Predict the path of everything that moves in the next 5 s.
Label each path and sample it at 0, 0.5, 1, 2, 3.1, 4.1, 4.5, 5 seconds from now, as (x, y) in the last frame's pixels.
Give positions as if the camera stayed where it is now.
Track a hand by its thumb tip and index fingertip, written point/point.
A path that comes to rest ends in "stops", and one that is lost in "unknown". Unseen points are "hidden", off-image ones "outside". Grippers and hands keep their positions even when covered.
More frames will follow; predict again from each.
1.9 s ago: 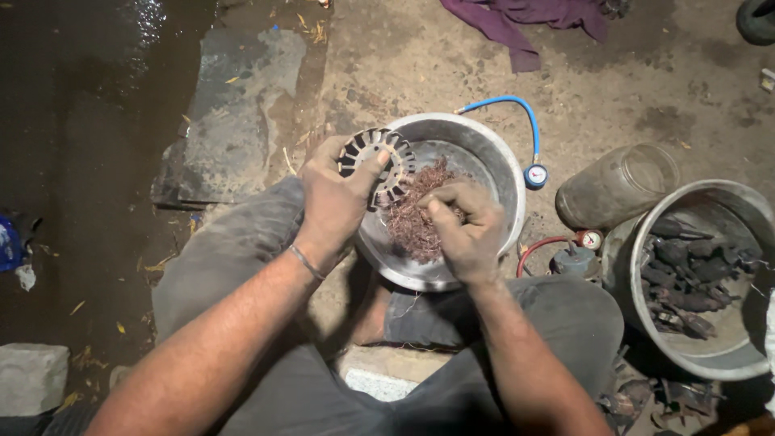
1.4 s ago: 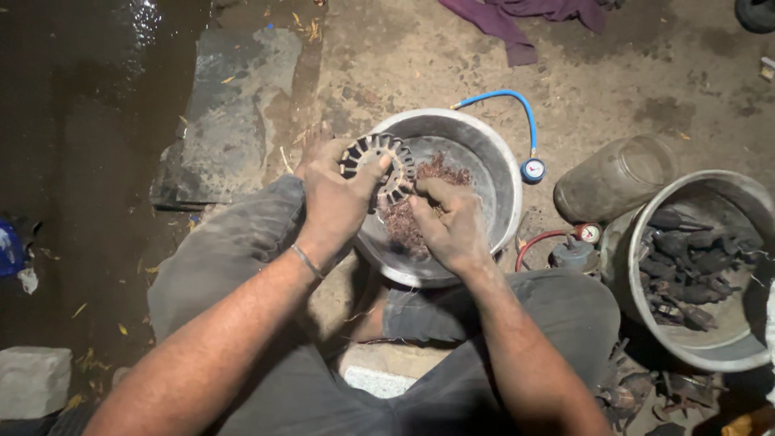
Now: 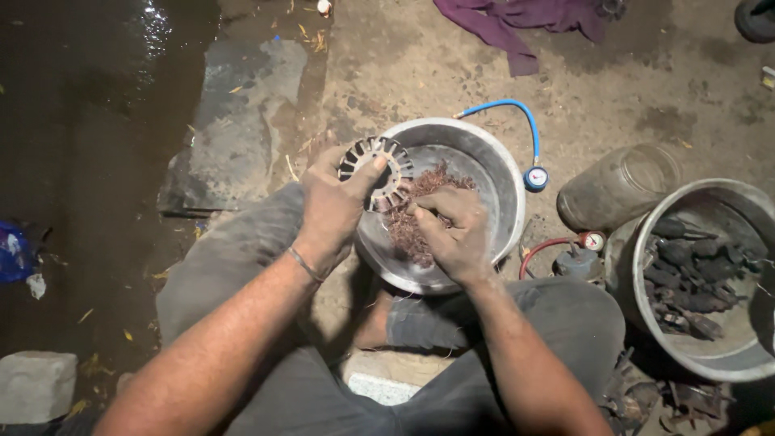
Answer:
thin copper wire strand: (412, 207) (414, 205) (423, 196) (419, 202) (414, 199) (416, 200) (418, 203) (429, 198)
right hand: (419, 213)/(415, 208) (425, 204)/(417, 204) (436, 201)/(430, 187) (428, 206)/(425, 205) (422, 207)/(420, 183) (426, 200)/(419, 196) (427, 208)/(422, 212) (446, 194)/(432, 197)

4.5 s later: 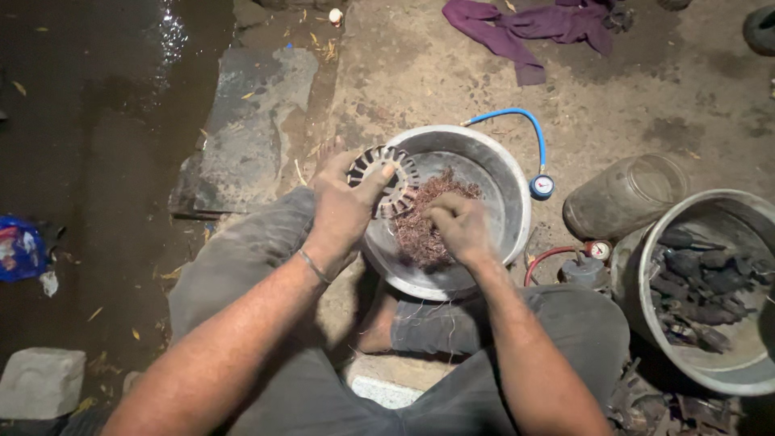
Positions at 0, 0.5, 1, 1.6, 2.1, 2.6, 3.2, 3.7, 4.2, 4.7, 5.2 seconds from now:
thin copper wire strand: (424, 208) (434, 204) (433, 209) (423, 210) (418, 206) (427, 205) (426, 203) (437, 198) (428, 207) (417, 208) (420, 207)
right hand: (433, 213)/(428, 217) (451, 200)/(438, 202) (448, 208)/(434, 208) (433, 213)/(429, 208) (426, 206)/(421, 200) (441, 205)/(435, 205) (439, 206)/(427, 204) (450, 198)/(443, 193) (440, 212)/(434, 207) (423, 216)/(423, 207) (423, 217)/(417, 199)

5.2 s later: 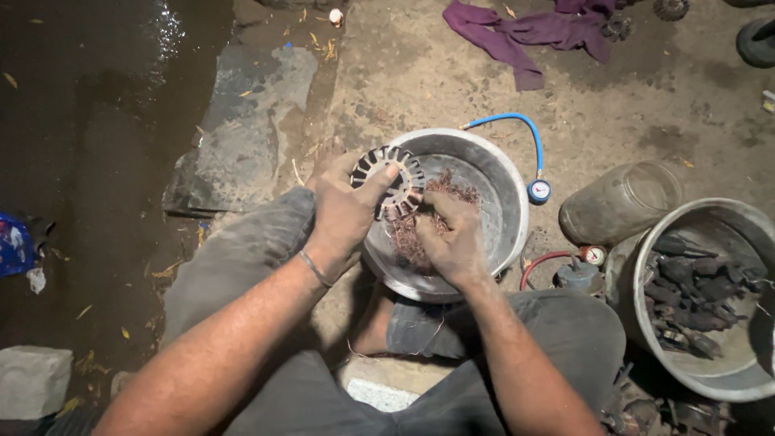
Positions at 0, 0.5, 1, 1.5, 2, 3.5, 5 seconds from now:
thin copper wire strand: (419, 210) (444, 216) (430, 211) (419, 208) (424, 206) (423, 212) (412, 212)
right hand: (422, 220)/(417, 202) (458, 214)/(445, 213) (439, 213)/(429, 212) (433, 214)/(426, 211) (436, 216)/(433, 210) (432, 216)/(427, 221) (419, 218)/(417, 232)

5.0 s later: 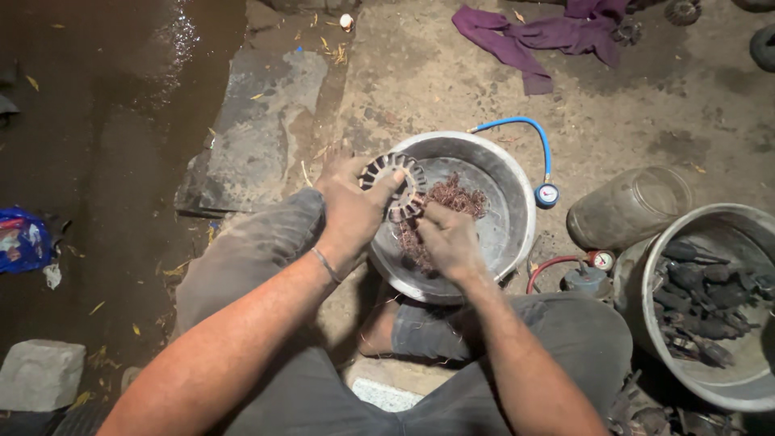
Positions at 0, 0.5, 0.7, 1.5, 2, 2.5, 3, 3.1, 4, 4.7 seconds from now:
thin copper wire strand: (419, 214) (426, 219) (429, 208) (424, 218) (426, 214) (432, 211) (440, 219) (437, 212) (426, 214) (438, 219)
right hand: (426, 220)/(423, 234) (439, 216)/(432, 214) (432, 211)/(429, 200) (436, 219)/(428, 218) (433, 221)/(428, 214) (435, 219)/(433, 219) (452, 217)/(442, 217) (447, 208)/(438, 209) (434, 220)/(430, 216) (451, 217)/(440, 216)

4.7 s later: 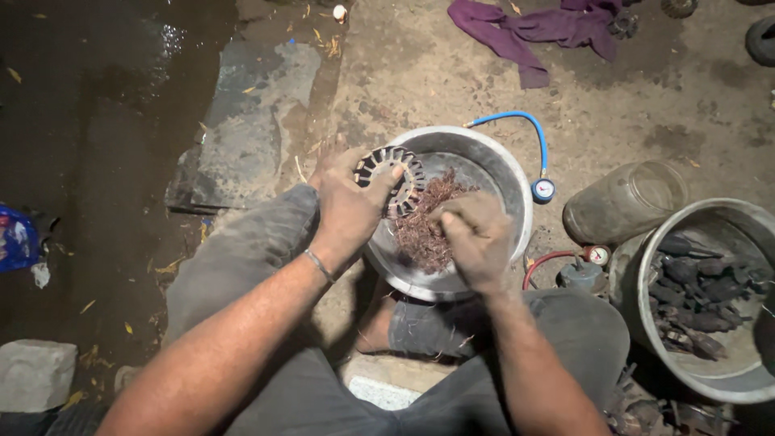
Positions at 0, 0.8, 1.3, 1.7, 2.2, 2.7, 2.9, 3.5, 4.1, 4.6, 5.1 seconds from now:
thin copper wire strand: (435, 216) (443, 212) (434, 214) (424, 213) (425, 214) (445, 211) (422, 214) (422, 211) (425, 212) (438, 206) (416, 217)
left hand: (397, 168)/(377, 153) (402, 172)/(379, 166) (396, 168)/(378, 159) (397, 174)/(387, 172) (400, 172)/(397, 165) (398, 170)/(391, 165) (399, 170)/(385, 160) (397, 171)/(388, 168) (398, 172)/(391, 167) (395, 173)/(381, 162) (395, 175)/(392, 170)
right hand: (448, 214)/(437, 213) (451, 210)/(440, 207) (445, 212)/(433, 212) (426, 219)/(424, 211) (430, 217)/(430, 195) (460, 210)/(445, 209) (429, 213)/(428, 205) (433, 210)/(430, 202) (434, 214)/(432, 207) (443, 211)/(438, 210) (423, 217)/(423, 223)

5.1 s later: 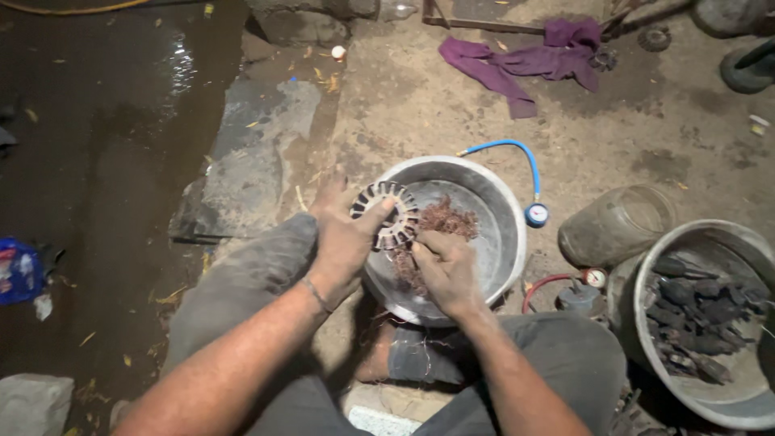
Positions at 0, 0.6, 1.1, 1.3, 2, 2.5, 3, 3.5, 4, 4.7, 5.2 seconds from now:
round slotted metal stator core: (385, 216) (393, 208) (391, 213) (391, 214) (382, 209) (383, 201) (395, 221) (389, 214) (385, 211) (380, 211) (355, 192)
thin copper wire strand: (412, 243) (440, 239) (439, 237) (422, 235) (416, 235) (412, 238) (438, 237) (425, 235) (424, 233) (422, 234) (411, 240)
left hand: (391, 203)/(388, 198) (397, 200)/(381, 194) (401, 203)/(376, 186) (397, 203)/(394, 195) (387, 195)/(381, 186) (383, 187)/(386, 186) (404, 214)/(402, 198) (389, 194)/(395, 199) (378, 186)/(389, 192) (378, 187)/(386, 188) (348, 168)/(356, 177)
right hand: (418, 243)/(419, 249) (449, 239)/(442, 245) (448, 235)/(437, 243) (427, 235)/(419, 234) (419, 244)/(417, 229) (419, 245)/(414, 241) (451, 241)/(440, 236) (433, 240)/(427, 234) (434, 241)/(428, 228) (433, 241)/(426, 229) (427, 246)/(417, 233)

